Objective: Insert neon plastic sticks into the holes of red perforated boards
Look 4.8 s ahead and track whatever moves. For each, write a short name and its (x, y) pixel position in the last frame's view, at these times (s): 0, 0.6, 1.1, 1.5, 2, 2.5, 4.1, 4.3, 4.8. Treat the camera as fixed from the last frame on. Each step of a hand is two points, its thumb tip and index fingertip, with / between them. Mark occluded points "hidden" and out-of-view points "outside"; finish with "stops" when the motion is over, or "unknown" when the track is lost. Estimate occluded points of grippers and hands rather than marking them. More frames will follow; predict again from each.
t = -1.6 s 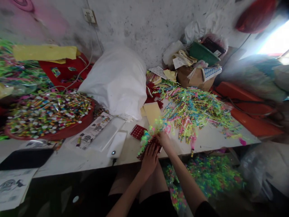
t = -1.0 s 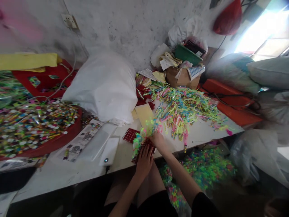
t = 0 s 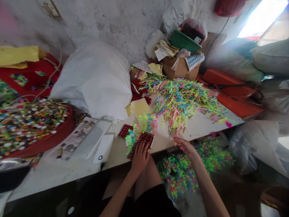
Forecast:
pink neon plastic stick: (178, 134) (154, 130) (153, 127) (152, 126) hidden hidden hidden hidden hidden
pink neon plastic stick: hidden hidden hidden hidden hidden (181, 129) (162, 135) (163, 133) (154, 134)
left hand: (148, 152)/(148, 143) (148, 152)/(148, 143) (147, 151)/(148, 143) (147, 150)/(147, 140) (146, 144)/(145, 133) (145, 144)/(146, 132) (147, 148)/(149, 140) (147, 148)/(146, 141) (145, 151)/(146, 145)
right hand: (176, 139)/(174, 140) (148, 135)/(148, 137) (148, 134)/(147, 136) (148, 132)/(146, 133) (165, 141)/(165, 144) (177, 132)/(177, 135) (155, 135)/(156, 140) (155, 138)/(156, 139) (149, 141)/(149, 140)

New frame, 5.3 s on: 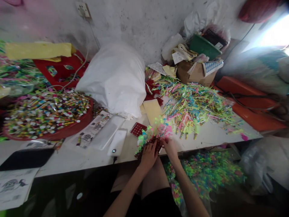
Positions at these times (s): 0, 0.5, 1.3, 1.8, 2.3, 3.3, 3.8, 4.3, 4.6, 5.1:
yellow-green neon plastic stick: hidden hidden (185, 130) (172, 139) (168, 135) hidden hidden hidden hidden hidden
yellow-green neon plastic stick: hidden hidden hidden hidden hidden (192, 128) (191, 129) (196, 131) (187, 141) (174, 152)
left hand: (155, 151)/(156, 141) (156, 150)/(158, 138) (155, 149)/(159, 137) (156, 151)/(157, 139) (156, 152)/(158, 139) (156, 152)/(160, 140) (156, 152)/(160, 140) (156, 152)/(158, 142) (161, 157)/(163, 148) (166, 154)/(168, 150)
right hand: (161, 138)/(160, 141) (160, 137)/(160, 139) (180, 135)/(180, 136) (167, 142)/(165, 143) (163, 142)/(162, 144) (187, 134)/(191, 132) (186, 131)/(187, 133) (195, 136)/(194, 136) (191, 151)/(190, 149) (172, 154)/(174, 146)

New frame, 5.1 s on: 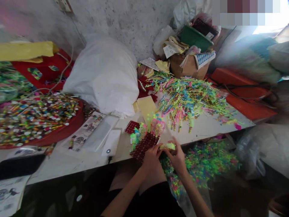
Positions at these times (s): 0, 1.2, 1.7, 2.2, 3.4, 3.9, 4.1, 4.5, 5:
yellow-green neon plastic stick: (168, 146) (163, 129) hidden hidden hidden hidden hidden hidden hidden
pink neon plastic stick: hidden hidden (179, 116) (182, 117) (157, 131) (152, 127) hidden hidden hidden
left hand: (161, 150)/(163, 145) (156, 146)/(158, 138) (153, 149)/(153, 141) (154, 152)/(153, 142) (155, 161)/(153, 147) (155, 161)/(154, 147) (154, 161)/(154, 148) (154, 161)/(154, 147) (151, 161)/(154, 146)
right hand: (166, 149)/(168, 141) (159, 136)/(161, 138) (175, 127)/(177, 127) (182, 123)/(184, 124) (150, 136)/(149, 139) (149, 134)/(149, 135) unknown

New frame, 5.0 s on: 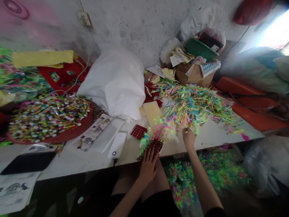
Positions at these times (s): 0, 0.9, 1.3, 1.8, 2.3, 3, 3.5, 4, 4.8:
yellow-green neon plastic stick: (186, 124) (170, 132) (165, 129) (159, 125) hidden hidden hidden hidden hidden
pink neon plastic stick: hidden hidden hidden hidden hidden (200, 136) (162, 141) (158, 133) (157, 130)
left hand: (155, 166)/(159, 152) (159, 158)/(155, 147) (158, 156)/(157, 143) (156, 155)/(157, 142) (155, 149)/(155, 140) (157, 160)/(158, 151) stops
right hand: (184, 130)/(184, 130) (165, 137)/(164, 136) (161, 136)/(160, 133) (157, 132)/(155, 129) (173, 130)/(172, 128) (182, 134)/(180, 135) (153, 143)/(152, 143) (151, 142)/(152, 140) (150, 140)/(151, 140)

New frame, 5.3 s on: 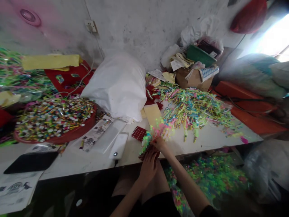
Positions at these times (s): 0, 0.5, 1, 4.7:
left hand: (154, 162)/(157, 153) (153, 155)/(153, 144) (153, 157)/(154, 149) (157, 170)/(157, 157)
right hand: (150, 143)/(153, 145) (161, 145)/(161, 148) (184, 138)/(185, 140) (187, 126)/(190, 124)

